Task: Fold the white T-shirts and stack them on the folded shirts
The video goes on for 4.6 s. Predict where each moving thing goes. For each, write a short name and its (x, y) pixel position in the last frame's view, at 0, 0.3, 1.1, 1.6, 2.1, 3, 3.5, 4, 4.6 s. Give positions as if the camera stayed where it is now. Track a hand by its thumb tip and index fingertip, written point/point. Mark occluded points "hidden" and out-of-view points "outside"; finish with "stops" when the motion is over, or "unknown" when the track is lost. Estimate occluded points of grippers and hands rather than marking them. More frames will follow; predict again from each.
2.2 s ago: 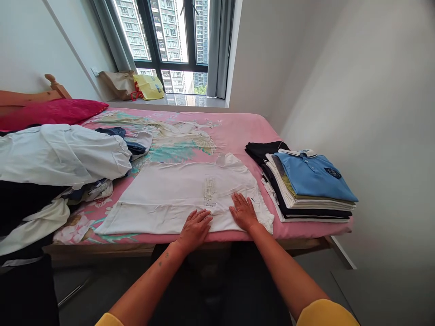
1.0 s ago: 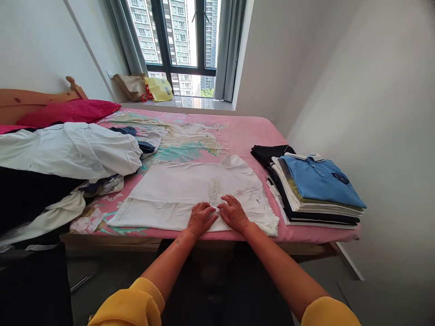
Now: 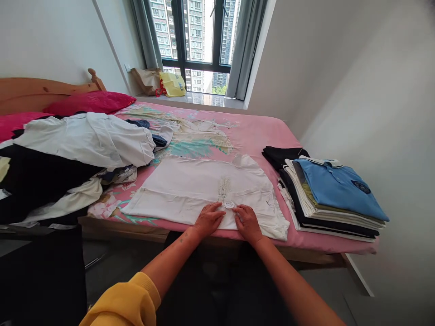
white T-shirt with small print: (207, 192) (207, 192) (207, 192) (207, 192) (207, 192) (204, 191) (199, 183) (202, 200) (197, 198)
left hand: (222, 217)/(227, 212) (196, 210)/(202, 207) (184, 217)/(187, 203) (170, 202)/(171, 190) (196, 182)/(197, 174) (171, 160)/(176, 156) (165, 156)/(167, 157) (150, 182)/(155, 184) (147, 182)/(152, 183)
right hand: (237, 215)/(233, 210) (231, 221)/(223, 216) (232, 230)/(230, 218) (241, 212)/(240, 202) (231, 186)/(232, 180) (241, 163)/(241, 150) (245, 164)/(242, 163) unknown

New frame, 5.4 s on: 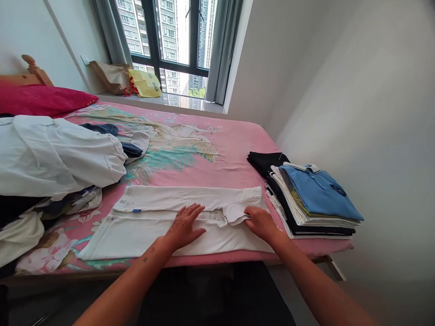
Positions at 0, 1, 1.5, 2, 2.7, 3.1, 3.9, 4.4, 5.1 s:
white T-shirt with small print: (190, 219) (202, 214) (197, 214) (199, 218) (200, 213) (195, 215) (196, 216) stops
left hand: (203, 229)/(205, 208) (235, 220)/(241, 213) (238, 198)/(242, 199) (245, 202)/(244, 193) stops

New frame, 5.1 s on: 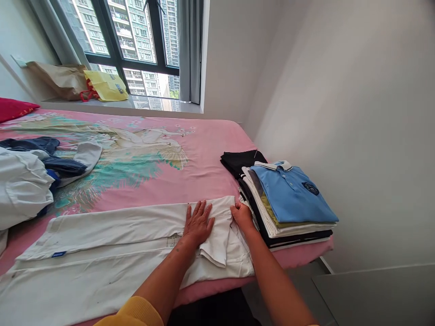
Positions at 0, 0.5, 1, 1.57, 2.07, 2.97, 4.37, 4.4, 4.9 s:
white T-shirt with small print: (143, 252) (140, 245) (140, 245) (140, 245) (142, 239) (141, 243) (141, 245) (142, 244) (144, 241)
left hand: (213, 218)/(212, 204) (222, 212)/(222, 201) (231, 226)/(228, 206) (213, 218)/(214, 216) (218, 234)/(220, 226) (222, 204)/(224, 198) (230, 212)/(220, 195) (230, 211)/(220, 195) (233, 203)/(230, 196)

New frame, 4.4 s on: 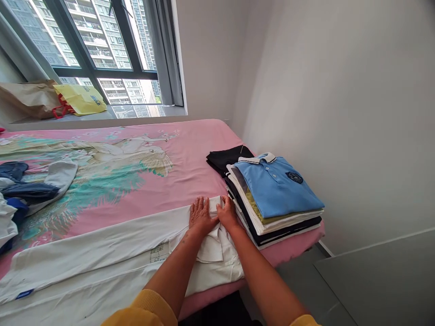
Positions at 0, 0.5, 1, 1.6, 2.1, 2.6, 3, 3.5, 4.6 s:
white T-shirt with small print: (129, 264) (129, 262) (139, 257) (131, 272) (128, 272) (124, 288) stops
left hand: (219, 215)/(207, 199) (219, 206)/(218, 199) unknown
right hand: (220, 205)/(220, 198) (240, 239)/(234, 237) (254, 239)/(242, 244) (256, 248)/(246, 239) (251, 266)/(247, 255) (237, 269)/(234, 260) (184, 280)/(176, 267) (171, 266)/(170, 261) (165, 278)/(165, 256)

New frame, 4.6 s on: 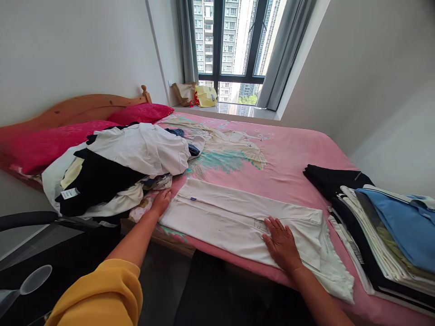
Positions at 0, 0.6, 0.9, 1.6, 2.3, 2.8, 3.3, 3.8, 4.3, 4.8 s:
white T-shirt with small print: (241, 225) (241, 225) (241, 225) (241, 225) (242, 225) (241, 226) (249, 225) (265, 228) stops
left hand: (171, 195)/(174, 192) (167, 213)/(172, 200) (168, 209)/(174, 201) (162, 228)/(171, 204) (169, 217)/(169, 204) (181, 195)/(181, 187) unknown
right hand: (266, 235)/(266, 221) (190, 199)/(192, 193) (191, 199)/(192, 193) (191, 199)/(192, 194) (191, 200)/(192, 194) (191, 198)/(193, 192) (199, 192)/(200, 182) (234, 193)/(223, 190) (225, 186)/(227, 180) (206, 194)/(211, 185)

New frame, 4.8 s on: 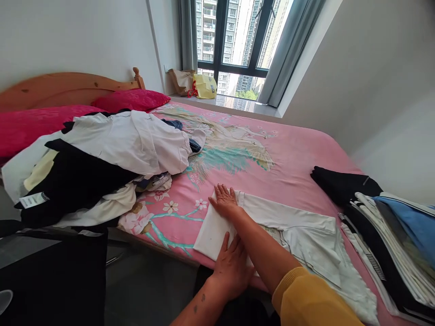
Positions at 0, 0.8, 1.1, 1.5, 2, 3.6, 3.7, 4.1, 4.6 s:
white T-shirt with small print: (277, 239) (277, 239) (277, 239) (277, 239) (277, 239) (318, 239) (315, 241) (318, 239) (335, 246)
left hand: (255, 267)/(255, 238) (210, 262)/(216, 245) (229, 260)/(234, 247) (235, 267)/(235, 246) (203, 232)/(202, 220) (359, 249)/(344, 227) (358, 257)/(342, 235) (355, 256)/(340, 235) (356, 254)/(342, 236)
right hand: (210, 197)/(215, 186) (236, 219)/(237, 206) (261, 262)/(254, 254) (268, 281)/(260, 271) (229, 231)/(231, 215) unknown

